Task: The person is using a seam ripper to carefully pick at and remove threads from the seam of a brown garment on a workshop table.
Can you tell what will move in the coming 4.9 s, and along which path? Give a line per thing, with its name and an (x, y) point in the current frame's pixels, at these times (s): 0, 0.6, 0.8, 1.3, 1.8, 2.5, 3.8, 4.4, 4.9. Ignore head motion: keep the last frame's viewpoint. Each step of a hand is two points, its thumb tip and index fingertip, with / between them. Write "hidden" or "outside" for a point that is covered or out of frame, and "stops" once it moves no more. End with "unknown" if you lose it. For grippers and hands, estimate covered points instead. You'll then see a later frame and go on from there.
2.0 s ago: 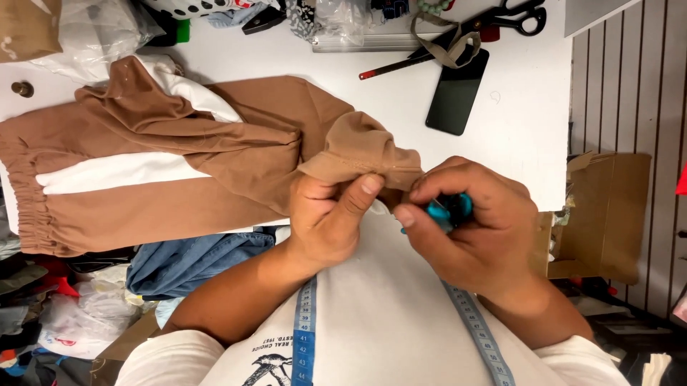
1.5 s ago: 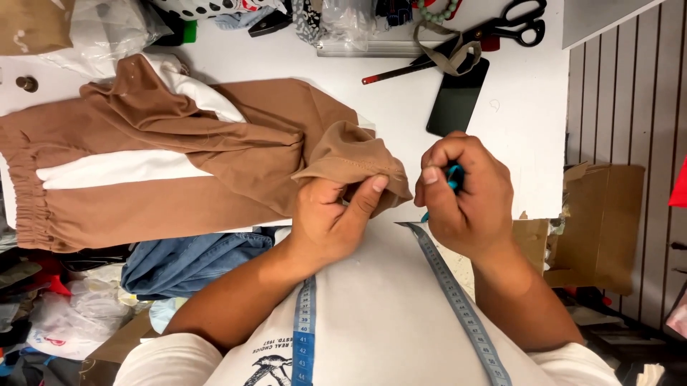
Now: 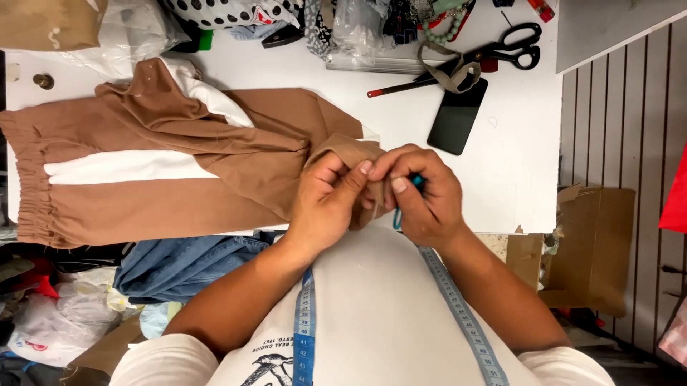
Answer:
teal thread snips: (408, 193) (397, 173) (405, 180) (397, 190) (414, 188) (415, 218) (414, 212) (432, 213) (431, 206)
left hand: (367, 163)/(371, 176) (345, 139)/(354, 152) (361, 190)/(345, 131) (335, 168)/(342, 153) (350, 211)/(354, 186) (395, 181)/(397, 190) (387, 180)/(388, 196) (381, 178)/(382, 183) (394, 185)/(391, 196)
right hand: (393, 173)/(391, 182) (373, 160)/(375, 146) (385, 138)/(387, 153) (381, 147)/(374, 155) (393, 157)/(392, 163) (403, 216)/(397, 206) (394, 215)/(400, 206) (388, 208)/(410, 202) (408, 192)/(410, 201)

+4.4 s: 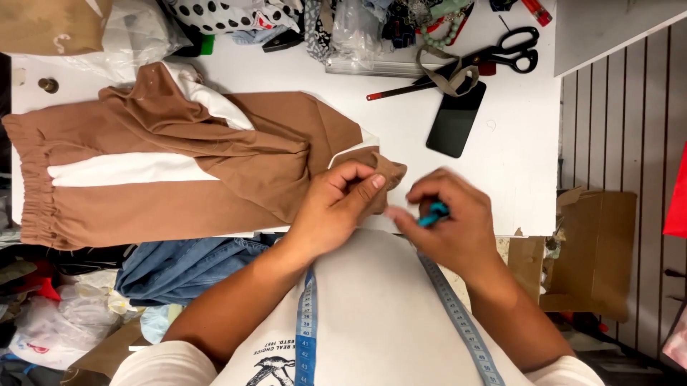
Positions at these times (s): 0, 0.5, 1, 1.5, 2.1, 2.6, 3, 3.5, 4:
brown trousers with white stripe: (211, 163) (212, 163) (210, 161) (207, 164) (200, 166) (222, 171) (225, 173) (241, 165) (293, 178)
teal thread snips: (433, 213) (432, 206) (483, 143) (405, 146) stops
left hand: (382, 177)/(383, 182) (395, 184)/(391, 195) (358, 181)/(354, 191) (367, 178)/(369, 195) (381, 177)/(362, 206) (385, 197)/(372, 205) (399, 205)/(384, 214) (367, 201)/(349, 211) (365, 225)/(324, 213)
right hand: (388, 207)/(410, 201) (408, 191)/(410, 200) (457, 146)/(464, 142) (379, 182)/(374, 173) (406, 208)/(407, 220) (419, 174)/(418, 178) (411, 197)/(412, 203) (473, 202)/(466, 194) (420, 222)/(454, 228)

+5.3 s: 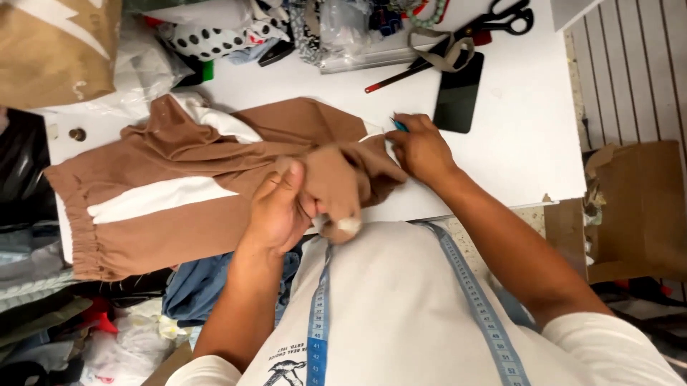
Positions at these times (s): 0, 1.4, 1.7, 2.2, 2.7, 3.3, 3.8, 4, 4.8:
brown trousers with white stripe: (228, 180) (290, 180) (237, 176) (235, 170) (240, 169) (248, 163) (249, 163) (249, 163) (243, 164)
teal thread snips: (399, 125) (408, 161) (450, 212) (431, 215) (432, 213) (427, 214) (426, 216) (425, 215) (422, 206)
left hand: (298, 165)/(307, 206) (376, 175)/(380, 157) (389, 165)/(404, 144) (393, 180)/(410, 175) (394, 188)/(409, 204) (391, 190)/(397, 212) (389, 191)/(400, 203) (388, 193)/(398, 202) (382, 192)/(381, 195)
right hand: (398, 150)/(390, 136) (396, 167)/(396, 144) (474, 207)/(422, 186) (447, 205)/(408, 190) (425, 215)/(420, 205) (423, 217)/(408, 204) (422, 215)/(409, 206) (421, 215)/(408, 206) (407, 203)/(403, 185)

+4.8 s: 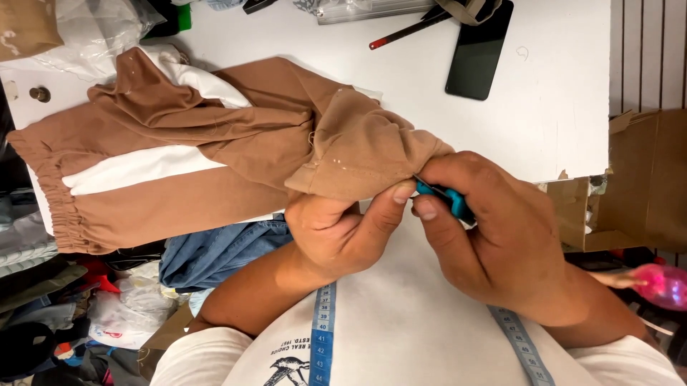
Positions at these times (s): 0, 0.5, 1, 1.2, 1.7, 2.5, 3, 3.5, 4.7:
teal thread snips: (442, 197) (451, 209) (438, 210) (437, 207) (447, 187) (455, 186) (434, 192) (430, 183) (430, 176)
left hand: (399, 188)/(395, 188) (395, 189)/(397, 193) (387, 197)/(395, 167) (384, 199)/(384, 171) (391, 179)/(405, 161) (397, 175)/(410, 153) (401, 165)/(394, 217) (399, 176)/(385, 223) (392, 164)/(389, 210)
right hand: (428, 200)/(423, 176) (440, 206)/(427, 201) (424, 213)/(421, 201) (425, 212)/(417, 205) (424, 189)/(419, 173) (435, 180)/(434, 174) (428, 185)/(419, 179) (426, 183)/(422, 176) (424, 175)/(421, 169)

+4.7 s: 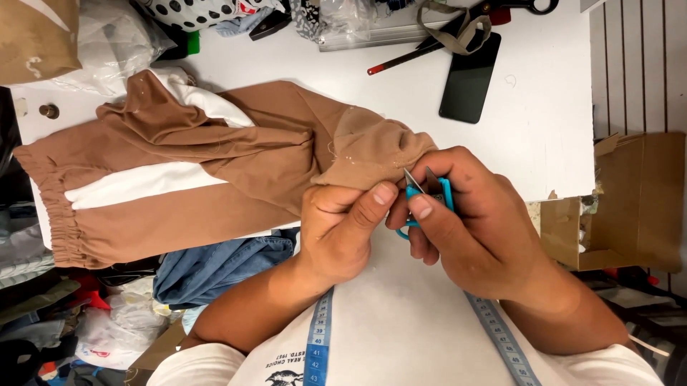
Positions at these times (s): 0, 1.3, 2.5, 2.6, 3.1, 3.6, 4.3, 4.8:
brown trousers with white stripe: (225, 168) (232, 166) (234, 164) (235, 164) (233, 164) (223, 165) (211, 169) (213, 171)
teal thread snips: (425, 197) (429, 193) (475, 199) (468, 196) (467, 170) (436, 181) (440, 162) (435, 170)
left hand: (390, 187)/(387, 229) (391, 184)/(394, 219) (402, 189)/(398, 203) (401, 192)/(413, 169) (391, 195)/(362, 228) (365, 157)/(378, 167) (368, 142)/(386, 159) (384, 141)/(395, 158)
right hand: (420, 197)/(417, 191) (424, 192)/(416, 189) (418, 188)/(436, 172) (414, 179)/(430, 179) (445, 152)/(443, 165) (390, 188)/(410, 165) (401, 145)/(409, 148) (399, 150)/(402, 138)

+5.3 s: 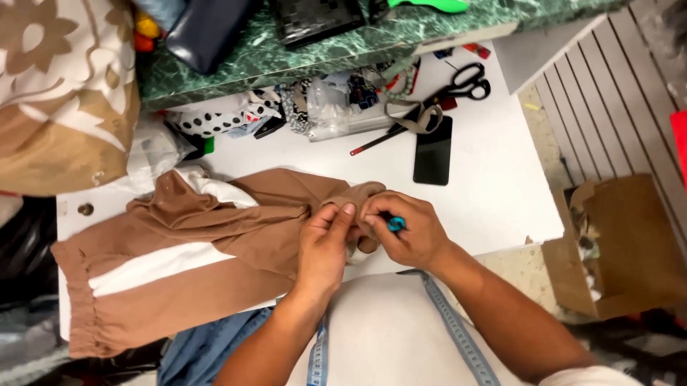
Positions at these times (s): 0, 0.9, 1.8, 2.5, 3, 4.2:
brown trousers with white stripe: (225, 242) (248, 244) (245, 241) (239, 243) (245, 230) (217, 250)
teal thread snips: (393, 223) (413, 224) (407, 235) (421, 223) (404, 222) (400, 230)
left hand: (350, 206)/(359, 218) (371, 209)/(371, 209) (360, 205)/(360, 204) (360, 202)/(362, 202) (355, 204)/(355, 203) (346, 200)/(351, 200)
right hand: (365, 214)/(365, 216) (392, 213)/(391, 211) (384, 229)/(384, 229) (389, 214)/(395, 208) (377, 225)/(380, 224) (371, 219)/(369, 219)

